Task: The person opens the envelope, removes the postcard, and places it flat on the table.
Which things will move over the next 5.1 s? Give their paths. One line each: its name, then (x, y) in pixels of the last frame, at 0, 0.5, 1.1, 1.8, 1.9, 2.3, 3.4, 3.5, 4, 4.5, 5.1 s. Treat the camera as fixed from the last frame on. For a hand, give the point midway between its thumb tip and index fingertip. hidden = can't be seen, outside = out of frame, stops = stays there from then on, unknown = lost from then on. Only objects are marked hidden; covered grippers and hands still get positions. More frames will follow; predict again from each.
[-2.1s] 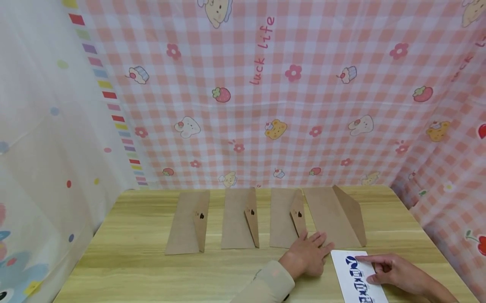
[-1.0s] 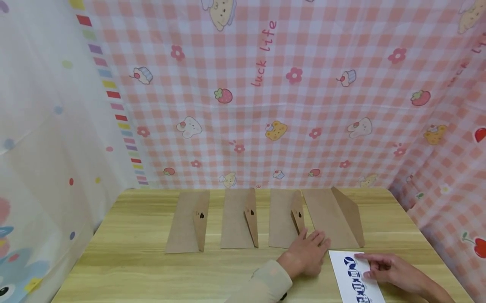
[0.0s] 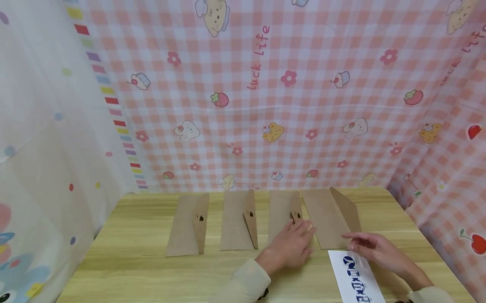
left hand: (310, 234) (295, 230) (285, 228) unknown
right hand: (342, 237) (324, 226) (308, 220) (296, 215) (294, 215) (291, 215) (290, 214) (290, 215) (290, 215) (291, 214) (296, 212)

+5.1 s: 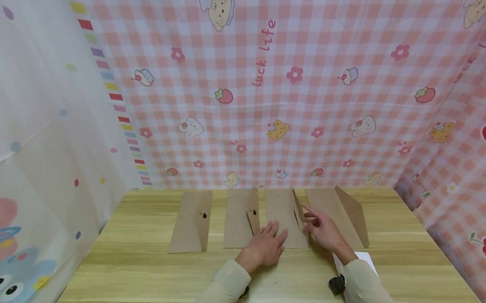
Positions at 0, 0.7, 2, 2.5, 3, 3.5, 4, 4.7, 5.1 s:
right hand: (300, 211) (305, 215) (306, 220) (303, 213) (299, 210) stops

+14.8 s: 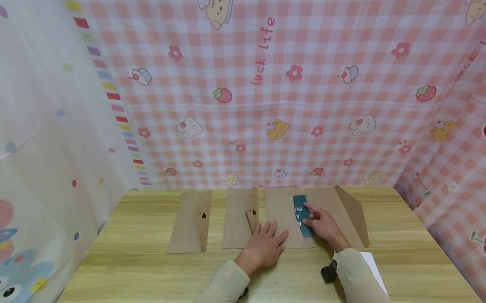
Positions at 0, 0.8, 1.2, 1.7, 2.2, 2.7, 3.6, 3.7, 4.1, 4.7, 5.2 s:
teal postcard with white characters: (301, 216) (301, 216) (302, 216) (302, 216) (304, 216) (305, 216) (307, 217) (308, 217) (310, 218) (312, 219) (315, 219)
right hand: (300, 208) (302, 209) (303, 209) (304, 209) (305, 209) (307, 209) (311, 210) (312, 210) (314, 211) (317, 211) (320, 211)

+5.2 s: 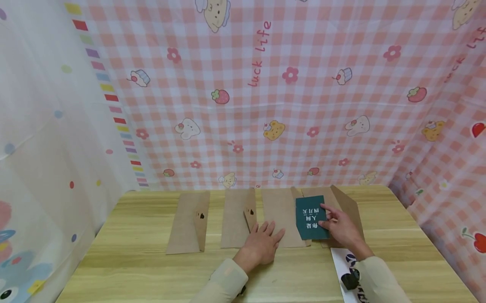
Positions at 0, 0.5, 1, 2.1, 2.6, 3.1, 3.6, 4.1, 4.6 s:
teal postcard with white characters: (311, 218) (314, 218) (318, 218) (322, 224) (323, 227) (325, 230) (327, 236) (325, 243) (322, 247)
right hand: (316, 210) (318, 210) (321, 210) (327, 215) (327, 217) (329, 219) (329, 224) (327, 231) (326, 235)

